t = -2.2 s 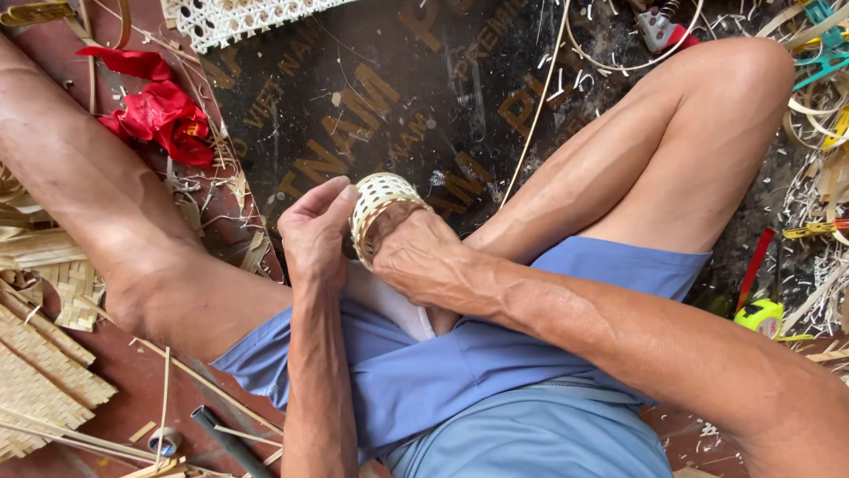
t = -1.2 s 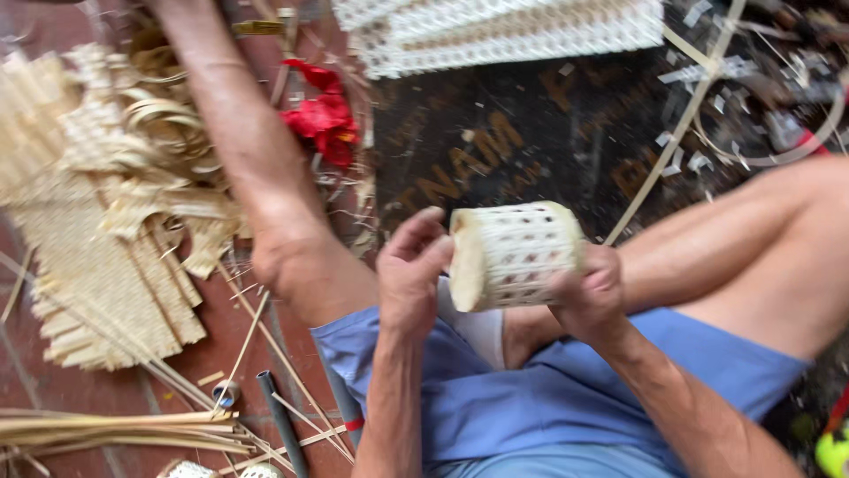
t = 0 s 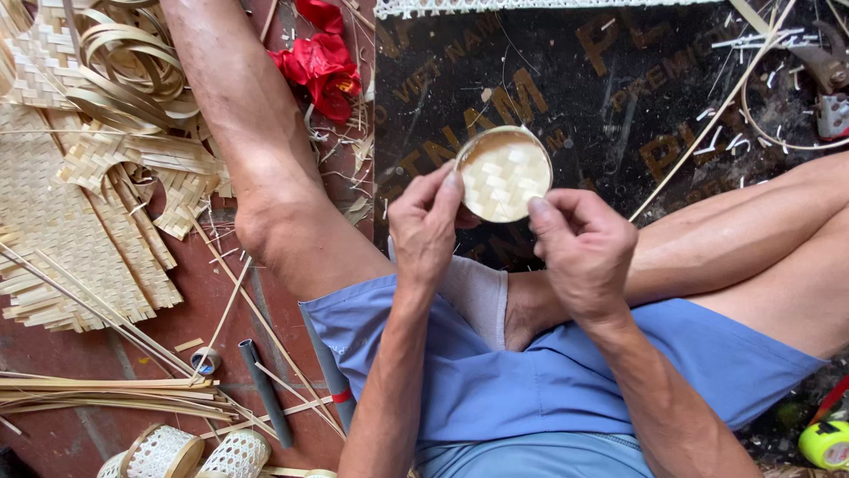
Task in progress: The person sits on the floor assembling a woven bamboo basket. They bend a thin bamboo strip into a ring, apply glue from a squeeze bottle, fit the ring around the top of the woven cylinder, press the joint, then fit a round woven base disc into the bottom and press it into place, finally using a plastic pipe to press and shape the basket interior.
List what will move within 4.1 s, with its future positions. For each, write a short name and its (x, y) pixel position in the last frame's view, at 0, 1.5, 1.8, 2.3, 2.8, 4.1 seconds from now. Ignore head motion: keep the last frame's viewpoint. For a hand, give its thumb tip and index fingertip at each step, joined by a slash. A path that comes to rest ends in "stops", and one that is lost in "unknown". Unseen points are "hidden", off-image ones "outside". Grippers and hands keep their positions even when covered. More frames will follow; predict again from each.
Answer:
white woven cane cylinder basket: (504, 173) (518, 174) (521, 174) (521, 172) (527, 175) (523, 181)
round woven bamboo base disc: (505, 178) (529, 192) (527, 188) (528, 185) (528, 181) (525, 196)
left hand: (453, 177)/(459, 161) (476, 184)/(480, 158) (475, 185)/(481, 158) (495, 215)/(482, 159) (514, 216)/(482, 152) (526, 177)/(501, 137)
right hand: (535, 200)/(537, 202) (568, 212)/(565, 218) (566, 208)/(563, 214) (567, 202)/(563, 212) (558, 191)/(580, 203) (539, 178)/(535, 138)

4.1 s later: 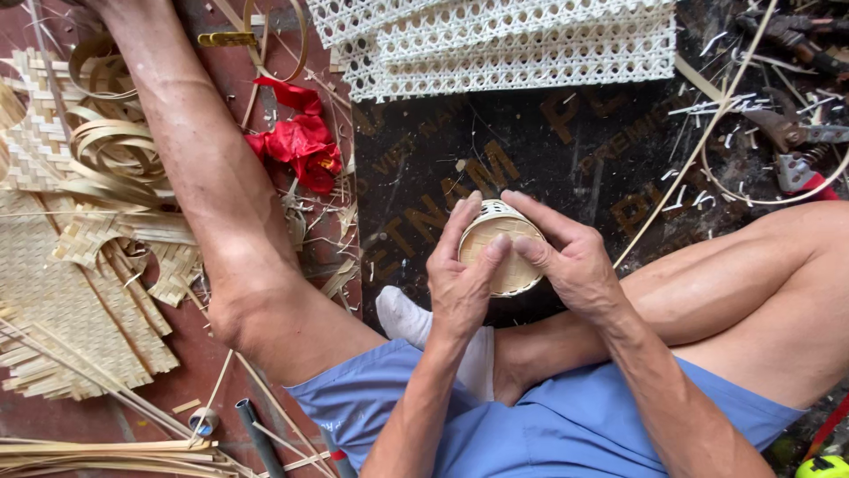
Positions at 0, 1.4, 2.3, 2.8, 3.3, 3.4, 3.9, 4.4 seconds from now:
white woven cane cylinder basket: (500, 243) (507, 233) (475, 218) (475, 218) (475, 215) (476, 215) (480, 214) (485, 217)
round woven bamboo base disc: (503, 258) (510, 237) (479, 225) (479, 225) (480, 223) (481, 222) stops
left hand: (502, 242)/(477, 201) (488, 222)/(477, 193) (467, 193)/(455, 172) (462, 194)/(452, 170) (463, 186)/(454, 167) (464, 186)/(454, 166) (464, 184)/(456, 164) (465, 182)/(469, 169)
right hand: (514, 242)/(510, 200) (521, 201)/(505, 174) (479, 189)/(465, 168) (474, 189)/(459, 170) (482, 184)/(466, 160) (485, 184)/(467, 161) (499, 192)/(482, 162) (487, 181)/(474, 172)

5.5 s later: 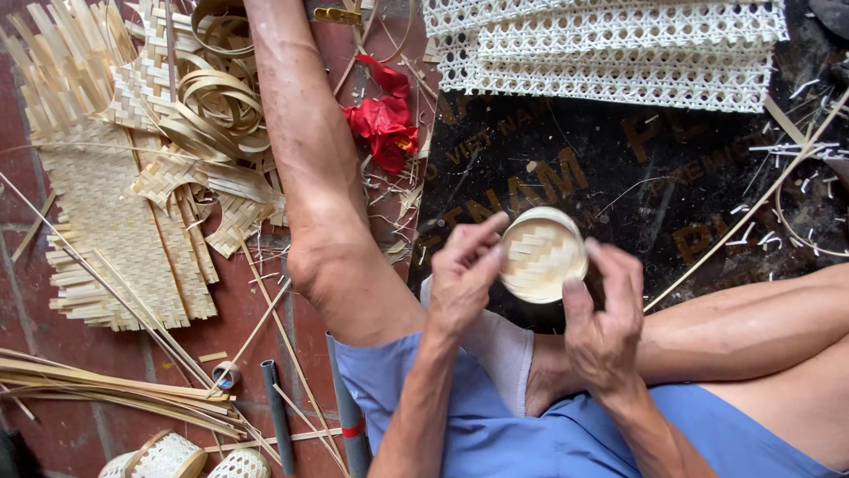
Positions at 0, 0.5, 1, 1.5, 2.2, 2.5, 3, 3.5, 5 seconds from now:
white woven cane cylinder basket: (543, 252) (544, 289) (548, 293) (550, 296) (558, 313) (555, 313) (555, 309) (563, 324) (544, 281)
round woven bamboo base disc: (543, 260) (547, 302) (549, 305) (551, 307) (564, 330) (558, 327) (557, 321) hidden (543, 291)
left hand: (509, 251)/(504, 216) (518, 285)/(510, 264) (542, 271)/(541, 255) (541, 274)/(541, 256) (536, 340)/(521, 313) (531, 339)/(518, 307) (532, 343)/(515, 300) (517, 354)/(505, 331) (517, 314)/(499, 275)
right hand: (570, 274)/(588, 243) (571, 284)/(579, 261) (557, 274)/(552, 255) (561, 276)/(555, 255) (596, 334)/(604, 318) (587, 332)/(599, 315) (579, 344)/(598, 312) (603, 373)/(623, 367) (615, 288)/(610, 266)

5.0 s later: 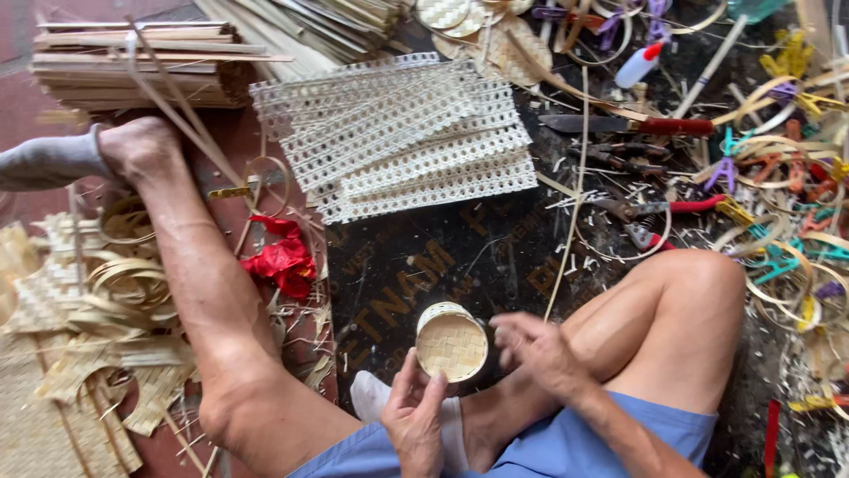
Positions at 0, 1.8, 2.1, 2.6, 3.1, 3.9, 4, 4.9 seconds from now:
white woven cane cylinder basket: (450, 340) (459, 325) stops
round woven bamboo base disc: (451, 348) (461, 330) stops
thin curved bamboo strip ring: hidden hidden (495, 424) (497, 330) (456, 304) stops
left hand: (440, 376)/(417, 349) (415, 369)/(423, 348) (405, 398)/(406, 371) (472, 422)/(471, 404) (473, 374)/(470, 346) (461, 380)/(464, 360) (462, 385)/(466, 366) (459, 388)/(464, 368)

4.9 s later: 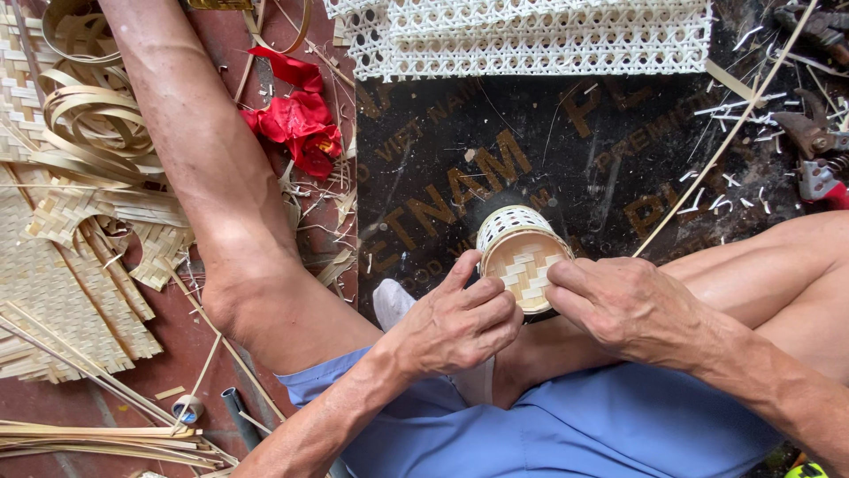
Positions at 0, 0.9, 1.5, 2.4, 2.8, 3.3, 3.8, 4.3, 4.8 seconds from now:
white woven cane cylinder basket: (523, 255) (522, 246) (523, 246) (517, 239) (518, 237) (516, 241) (516, 238) (514, 234) (517, 229)
round woven bamboo base disc: (528, 271) (528, 259) (526, 259) (522, 251) (523, 250) (522, 259) (521, 255) (519, 252) (520, 246)
thin curved bamboo strip ring: (527, 235) (527, 217) (528, 215) (515, 209) (520, 206) (520, 218) (520, 218) (520, 219) (525, 209)
left hand: (501, 333)/(513, 314) (491, 310)/(513, 292) (501, 311)/(519, 293) (511, 306)/(533, 284) (512, 306)/(535, 283) (502, 312)/(511, 297) (495, 308)/(510, 291) (498, 329)/(506, 307) (498, 312)/(506, 297)
right hand: (573, 314)/(564, 294) (555, 300)/(549, 290) (558, 306)/(547, 287) (516, 209)/(530, 203) (541, 270)/(543, 251) (558, 299)/(541, 281) (564, 295)/(544, 279) (567, 299)/(548, 280) (571, 303)/(553, 282)

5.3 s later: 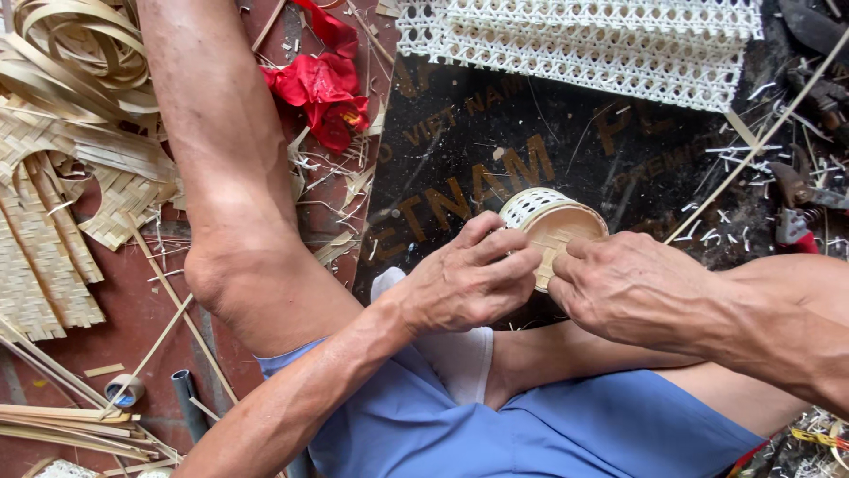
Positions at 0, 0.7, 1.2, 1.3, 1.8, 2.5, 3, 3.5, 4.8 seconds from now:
white woven cane cylinder basket: (552, 234) (565, 242) (563, 244) (563, 245) (562, 248) (562, 249) (566, 247) (563, 251) (563, 255)
round woven bamboo base disc: (557, 248) (570, 252) (567, 255) (567, 255) (564, 260) (565, 259) (569, 258) (566, 263) (563, 262)
thin curved bamboo strip ring: (564, 208) (575, 211) (572, 218) (570, 218) (570, 220) (573, 219) (575, 219) (572, 226) hidden
left hand: (506, 298)/(525, 278) (513, 292)/(535, 271) (519, 295)/(534, 272) (522, 293)/(534, 271) (521, 293)/(535, 276) (523, 304)/(548, 289) (526, 305)/(551, 289) (525, 310)/(547, 292) (550, 223)/(575, 212)
right hand: (580, 301)/(569, 281) (578, 300)/(573, 289) (574, 320)/(561, 296) (575, 318)/(560, 292) (579, 316)/(576, 303) (600, 299)/(592, 270) (599, 274)/(608, 257) (596, 283)/(608, 266) (581, 242)/(584, 219)

